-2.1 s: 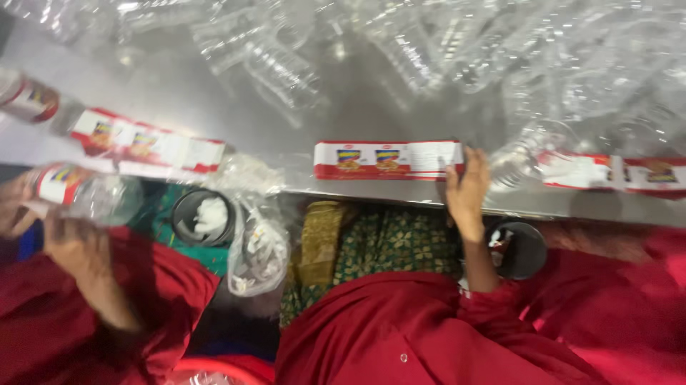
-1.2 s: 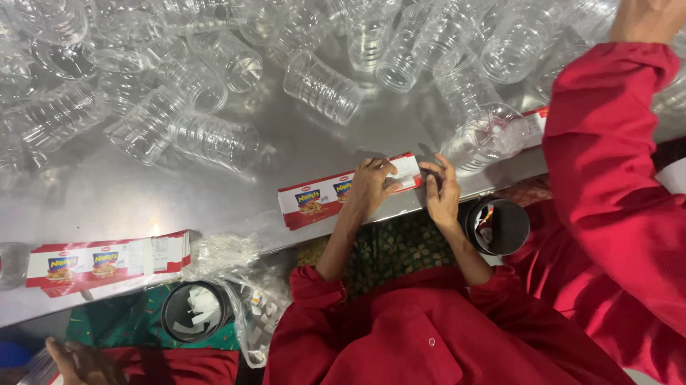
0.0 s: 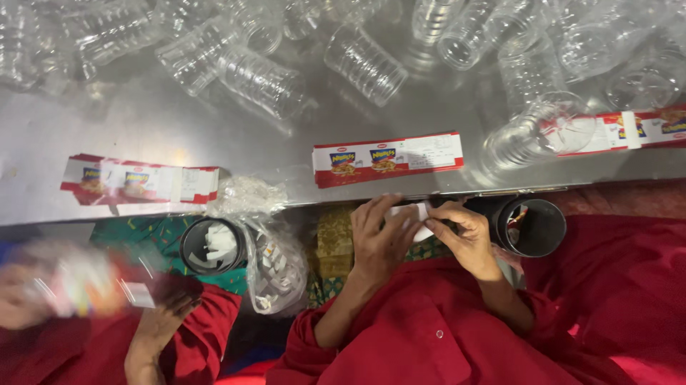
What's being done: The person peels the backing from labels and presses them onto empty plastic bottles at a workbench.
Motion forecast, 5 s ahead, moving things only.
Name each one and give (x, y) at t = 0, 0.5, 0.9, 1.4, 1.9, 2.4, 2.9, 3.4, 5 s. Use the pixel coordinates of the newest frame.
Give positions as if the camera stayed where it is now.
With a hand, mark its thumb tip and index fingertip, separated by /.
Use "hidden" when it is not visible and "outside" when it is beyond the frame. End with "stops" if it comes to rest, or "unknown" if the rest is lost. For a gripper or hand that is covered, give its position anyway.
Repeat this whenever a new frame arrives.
red and white Nibbles label: (414, 219) (392, 235) (384, 234) (384, 268) (422, 273) (471, 234) (475, 220) (428, 222) (392, 244)
red and white Nibbles label: (414, 219) (388, 237) (380, 235) (382, 268) (417, 276) (272, 131) (370, 126) stops
left hand: (414, 223)/(409, 211) (389, 230)/(382, 227) (343, 228)/(338, 221) (359, 253)/(366, 250) (418, 241)/(421, 260) (317, 112)/(321, 115) (468, 227)/(467, 207) (343, 247)/(336, 230) (291, 240)/(290, 239)
right hand: (428, 223)/(427, 214) (394, 226)/(390, 221) (390, 224)/(388, 227) (387, 248)/(376, 223) (423, 254)/(415, 215) (517, 230)/(513, 230) (484, 205)/(494, 193) (486, 218)/(491, 200) (405, 230)/(399, 226)

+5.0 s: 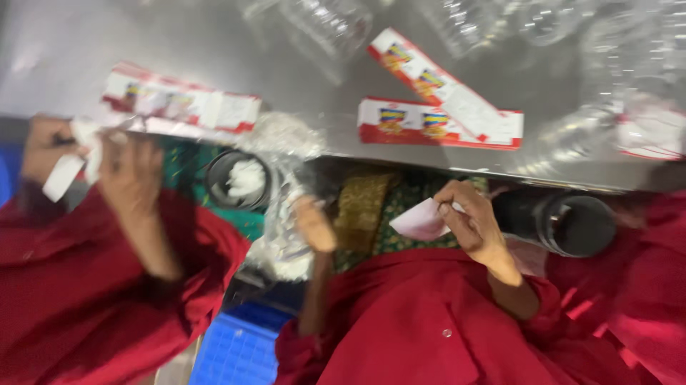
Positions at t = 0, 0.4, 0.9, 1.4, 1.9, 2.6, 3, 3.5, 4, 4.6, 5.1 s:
red and white Nibbles label: (427, 219) (477, 198) (566, 174) (538, 203) (454, 254) (419, 266) (425, 261) (447, 200) (420, 188) (335, 213) (312, 268)
red and white Nibbles label: (439, 89) (439, 89) (439, 89) (439, 89) (439, 89) (439, 89) (439, 89) (439, 89) (439, 89) (439, 89) (398, 98)
clear ribbed plastic jar: (461, 21) (461, 21) (461, 21) (453, 104) (407, 244) (410, 250) (413, 251) (460, 192) (420, 182) (335, 214) (314, 266)
left hand: (319, 198)/(319, 197) (404, 213)/(393, 179) (468, 129)/(486, 101) (439, 132)/(419, 107) (380, 209)/(391, 194) (404, 251)/(399, 204) (399, 250)/(399, 206) (404, 211)/(412, 212) (394, 196)/(394, 203) (338, 238)/(337, 237) (263, 359)/(263, 359)
right hand: (444, 207)/(438, 202) (486, 159)/(482, 177) (563, 186)/(589, 170) (588, 221)/(592, 217) (471, 250)/(468, 236) (434, 261)/(424, 250) (442, 246)/(448, 233) (497, 209)/(479, 191) (438, 219)/(439, 204) (434, 143)/(451, 123) (449, 137)/(463, 109)

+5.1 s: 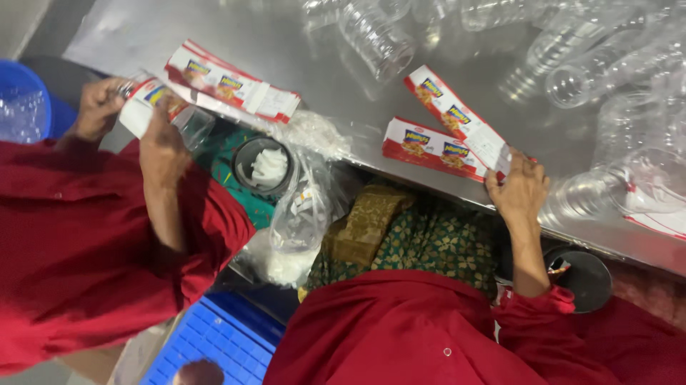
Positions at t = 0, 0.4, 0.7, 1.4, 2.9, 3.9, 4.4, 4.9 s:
red and white Nibbles label: (318, 260) (288, 295) (375, 154) (385, 89) stops
red and white Nibbles label: (461, 121) (503, 124) (564, 151) (559, 250) (482, 245) (553, 251) (551, 239) (523, 255)
clear ribbed plastic jar: (324, 256) (296, 287) (376, 157) (388, 81) stops
left hand: (248, 331)/(248, 331) (312, 292)/(314, 286) (372, 188)/(378, 177) (512, 238)/(505, 233) (440, 248)/(440, 237) (438, 227)/(436, 183) (494, 223)/(493, 200) (480, 239)/(488, 232)
right hand: (493, 173)/(515, 150) (540, 176)/(542, 174) (599, 189)/(597, 185) (531, 245)/(552, 223) (448, 249)/(446, 243) (505, 234)/(503, 226) (513, 237)/(510, 234) (499, 242)/(501, 238)

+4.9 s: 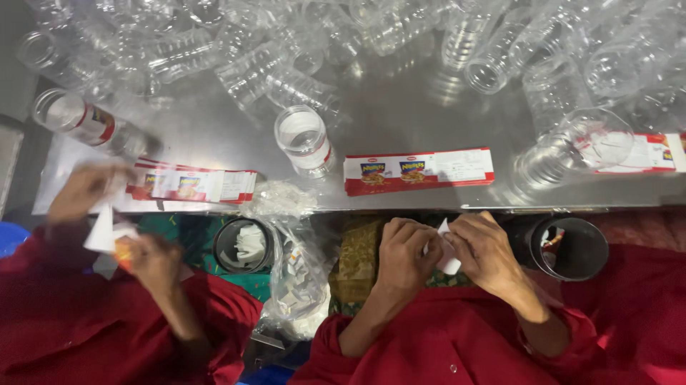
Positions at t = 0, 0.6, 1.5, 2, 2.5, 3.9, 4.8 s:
red and white Nibbles label: (447, 248) (455, 253) (442, 236) (425, 248) (416, 232) (429, 266) (508, 238)
clear ribbed plastic jar: (300, 94) (300, 94) (300, 94) (300, 94) (300, 94) (300, 94) (281, 85)
left hand: (434, 241)/(435, 232) (304, 263)/(292, 257) (432, 235)/(420, 209) (423, 247)/(417, 232) (411, 259)/(408, 254) (314, 250)/(302, 240) (314, 41)/(258, 39)
right hand: (451, 236)/(451, 232) (463, 248)/(463, 245) (457, 239)/(471, 202) (442, 244)/(439, 235) (427, 256)/(421, 251) (477, 221)/(475, 234) (550, 235)/(546, 232)

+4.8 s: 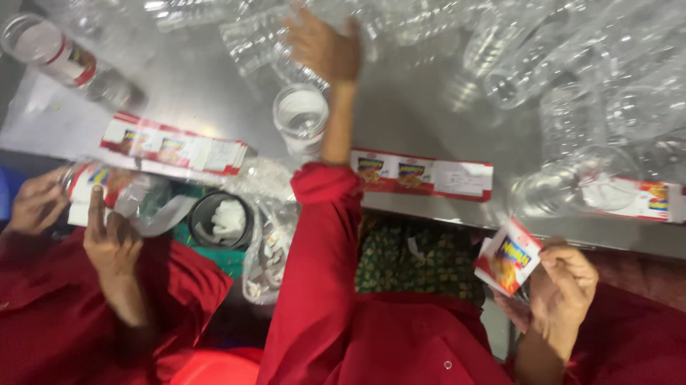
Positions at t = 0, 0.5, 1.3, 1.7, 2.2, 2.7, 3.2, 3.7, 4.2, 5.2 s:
red and white Nibbles label: (508, 259) (535, 270) (422, 287) (421, 288) (425, 289) (438, 222) (420, 227) (339, 97) (355, 88) (355, 88)
clear ribbed plastic jar: (305, 59) (378, 71) (409, 279) (409, 282) (421, 288) (447, 211) (424, 228) (339, 93) (355, 80) (355, 80)
red and white Nibbles label: hidden hidden hidden hidden hidden hidden hidden hidden (416, 172) (424, 256)
left hand: (350, 18)/(292, 3) (383, 74)/(339, 35) (391, 273)/(392, 236) (403, 285)/(398, 240) (393, 292)/(388, 262) (402, 235)/(410, 237) (403, 241)/(402, 243) (345, 112)/(349, 102) (472, 202)/(481, 157) (414, 247)/(407, 238)
right hand: (552, 264)/(548, 259) (573, 274)/(570, 268) (431, 286)/(428, 273) (430, 286)/(427, 272) (441, 268)/(442, 259) (449, 257)/(454, 245) (435, 236)/(446, 237) (414, 253)/(412, 244) (479, 266)/(487, 246) (446, 255)/(447, 250)

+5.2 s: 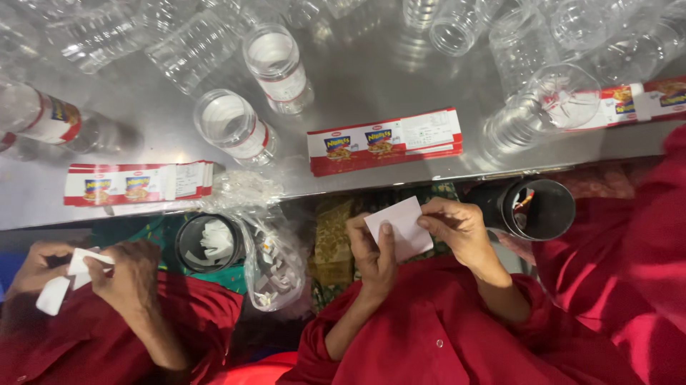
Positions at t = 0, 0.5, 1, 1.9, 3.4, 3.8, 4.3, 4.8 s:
red and white Nibbles label: (400, 230) (411, 243) (401, 251) (445, 217) (414, 209) (406, 206) (395, 207) (389, 220)
red and white Nibbles label: (400, 230) (409, 244) (394, 253) (350, 179) (408, 53) stops
left hand: (386, 225)/(378, 217) (404, 232)/(397, 219) (374, 230)/(379, 229) (336, 168)/(343, 171) (414, 213)/(405, 198) (414, 235)/(410, 222) (395, 241)/(390, 230) (360, 253)/(368, 252)
right hand: (421, 223)/(421, 218) (416, 232)/(412, 221) (402, 234)/(398, 230) (492, 238)/(486, 219) (443, 221)/(444, 208) (430, 232)/(423, 224) (406, 233)/(400, 227) (388, 267)/(384, 265)

